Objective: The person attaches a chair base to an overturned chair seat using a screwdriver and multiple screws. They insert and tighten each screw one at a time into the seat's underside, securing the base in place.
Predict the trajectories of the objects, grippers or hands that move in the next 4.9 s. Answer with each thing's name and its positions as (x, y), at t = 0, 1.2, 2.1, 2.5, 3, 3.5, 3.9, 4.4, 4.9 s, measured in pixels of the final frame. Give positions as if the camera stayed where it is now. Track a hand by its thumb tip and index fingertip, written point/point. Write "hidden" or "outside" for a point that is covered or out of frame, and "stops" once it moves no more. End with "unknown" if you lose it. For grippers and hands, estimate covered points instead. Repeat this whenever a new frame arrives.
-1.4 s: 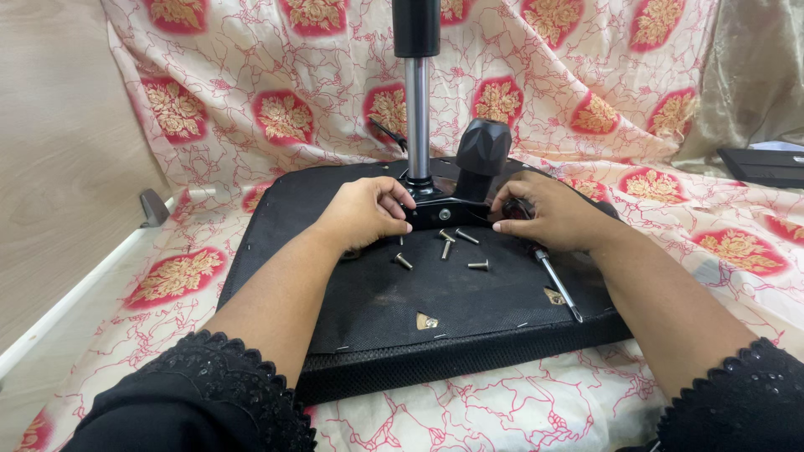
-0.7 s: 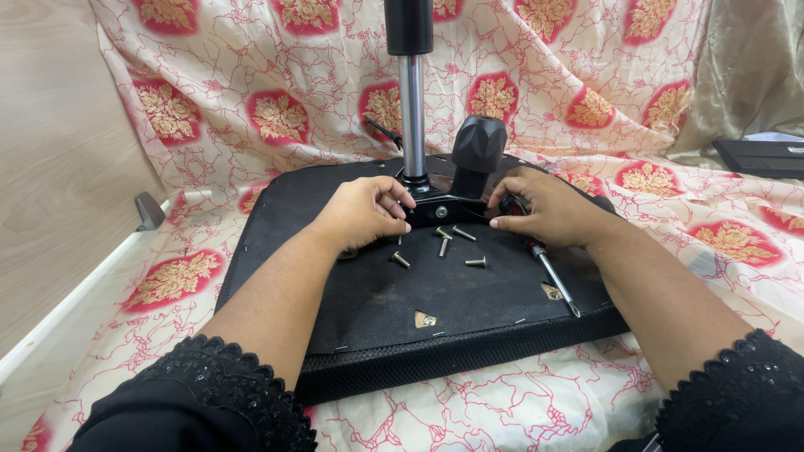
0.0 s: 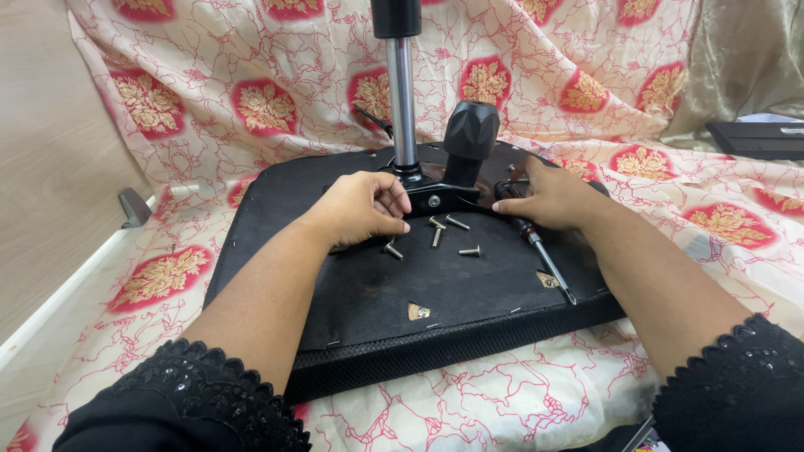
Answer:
black and red screwdriver: (529, 232) (566, 191) (653, 138) (638, 138) (628, 146) (610, 149) (614, 150) (600, 150) (606, 151)
left hand: (405, 232)/(402, 215) (561, 271)/(555, 248) (565, 277)/(555, 259) (568, 277)/(555, 254) (569, 282)/(552, 268) stops
right hand: (498, 210)/(524, 176) (566, 145)/(565, 130) (701, 92)/(743, 22) (679, 80)/(714, 29) (638, 77)/(693, 47) (647, 72)/(614, 75) (627, 64)/(612, 86) (636, 63)/(557, 78) (605, 79)/(593, 93)

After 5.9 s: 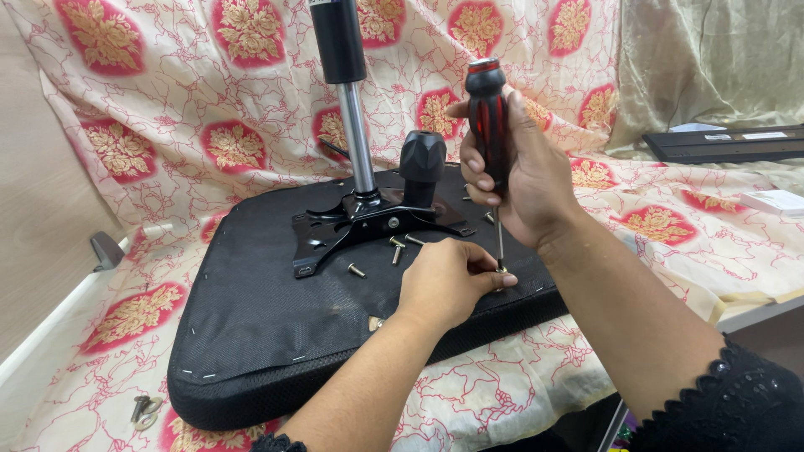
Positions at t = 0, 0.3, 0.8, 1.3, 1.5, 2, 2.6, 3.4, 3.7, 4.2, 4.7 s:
left hand: (516, 285)/(490, 274) (513, 284)/(488, 276) (515, 286)/(487, 279) (518, 273)/(483, 248) (506, 245)/(492, 232) (509, 255)/(497, 253) (507, 261)/(492, 259) (512, 263)/(487, 262) (518, 270)/(489, 265) (518, 269)/(489, 270) (522, 271)/(494, 272)
right hand: (522, 94)/(457, 118) (506, 107)/(494, 120) (530, 96)/(468, 122) (501, 110)/(488, 122) (520, 106)/(479, 120) (525, 104)/(496, 121) (509, 104)/(508, 116) (507, 100)/(499, 106) (522, 95)/(478, 102) (514, 93)/(480, 106) (485, 104)/(498, 108)

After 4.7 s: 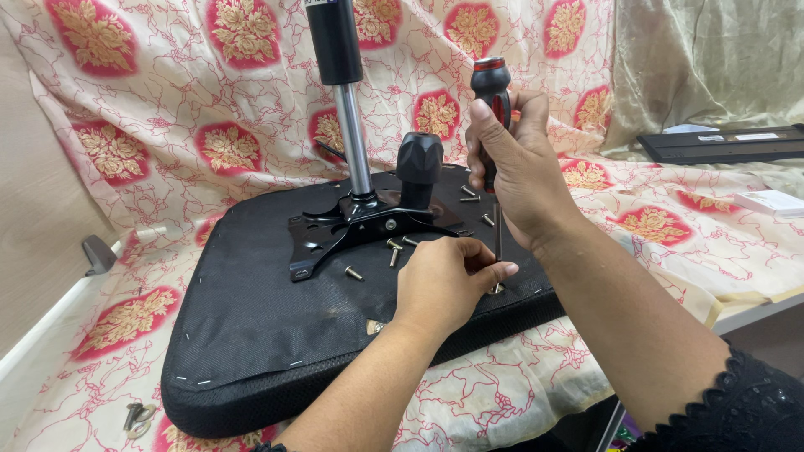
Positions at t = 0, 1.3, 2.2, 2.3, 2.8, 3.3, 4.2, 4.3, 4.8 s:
right hand: (480, 105)/(493, 109) (522, 94)/(480, 98) (518, 87)/(482, 95) (525, 88)/(504, 100) (524, 89)/(482, 100) (504, 93)/(521, 105) (521, 88)/(511, 106) (532, 88)/(489, 108) (516, 85)/(517, 105)

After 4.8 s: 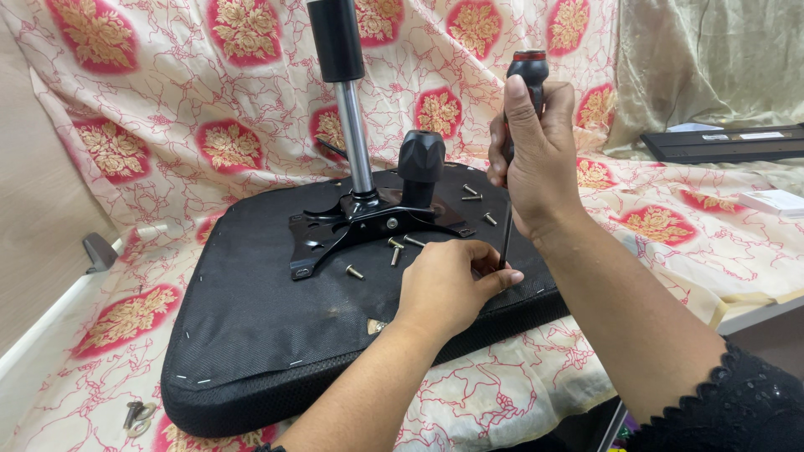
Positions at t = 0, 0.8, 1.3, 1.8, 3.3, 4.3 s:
right hand: (521, 81)/(522, 102) (508, 85)/(521, 90) (526, 82)/(522, 67) (529, 82)/(514, 62) (496, 87)/(508, 49) (494, 75)/(502, 62)

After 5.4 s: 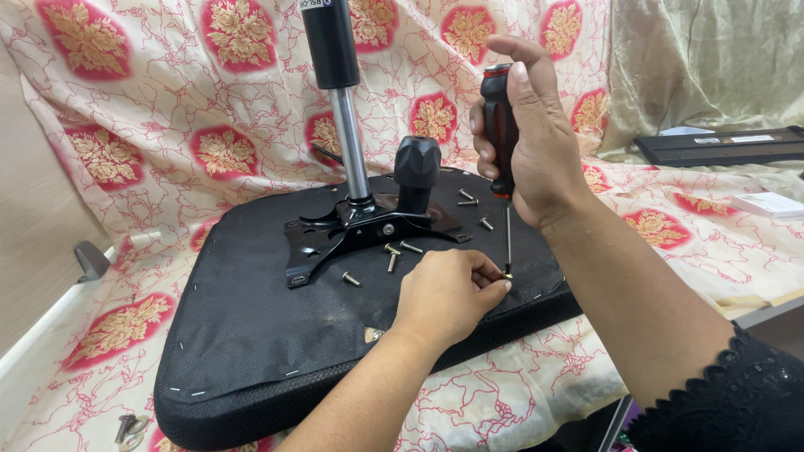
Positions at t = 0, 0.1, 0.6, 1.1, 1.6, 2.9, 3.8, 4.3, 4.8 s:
black and red screwdriver: (505, 171) (506, 169) (505, 171) (499, 169) (498, 169) (495, 180) (509, 171) (506, 172) (497, 198)
silver screw: (506, 279) (505, 279) (500, 281) (500, 278) (495, 281) hidden (492, 291) stops
left hand: (507, 288)/(494, 284) (507, 288)/(494, 284) (511, 291)/(491, 281) (507, 286)/(492, 283) (506, 288)/(498, 283) (507, 291)/(489, 290) (512, 274)/(493, 272) (512, 273)/(497, 270) (501, 187)/(472, 144)
right hand: (520, 68)/(491, 48) (529, 63)/(496, 47) (518, 75)/(521, 58) (514, 81)/(480, 74) (534, 70)/(500, 51) (506, 109)/(521, 95) (515, 99)/(530, 77) (500, 102)/(519, 79) (486, 130)/(500, 101)

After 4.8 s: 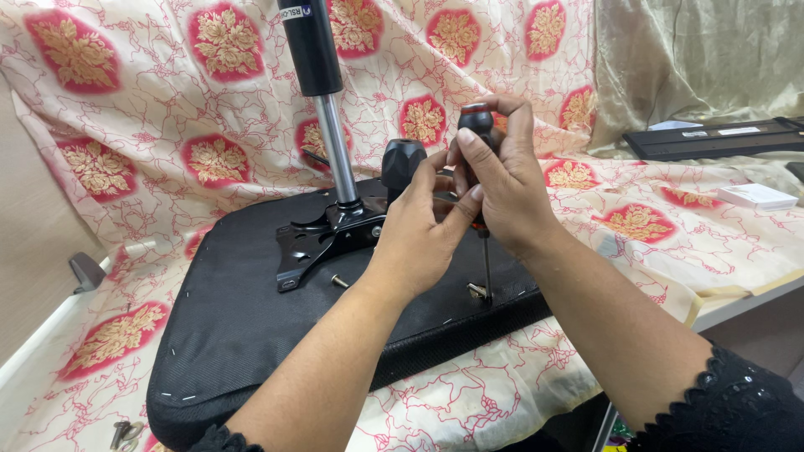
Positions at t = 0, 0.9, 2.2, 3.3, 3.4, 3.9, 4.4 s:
black and red screwdriver: (479, 201) (373, 217) (375, 230) (447, 181) (447, 181) (468, 176) (468, 176)
left hand: (481, 190)/(453, 149) (403, 226)/(379, 204) (395, 223)/(385, 222) (466, 161)/(446, 163) (467, 165)/(443, 170) (490, 94)/(491, 51) (494, 101)/(451, 89)
right hand: (465, 135)/(477, 107) (495, 297)/(484, 290) (481, 287)/(475, 272) (477, 292)/(483, 273) stops

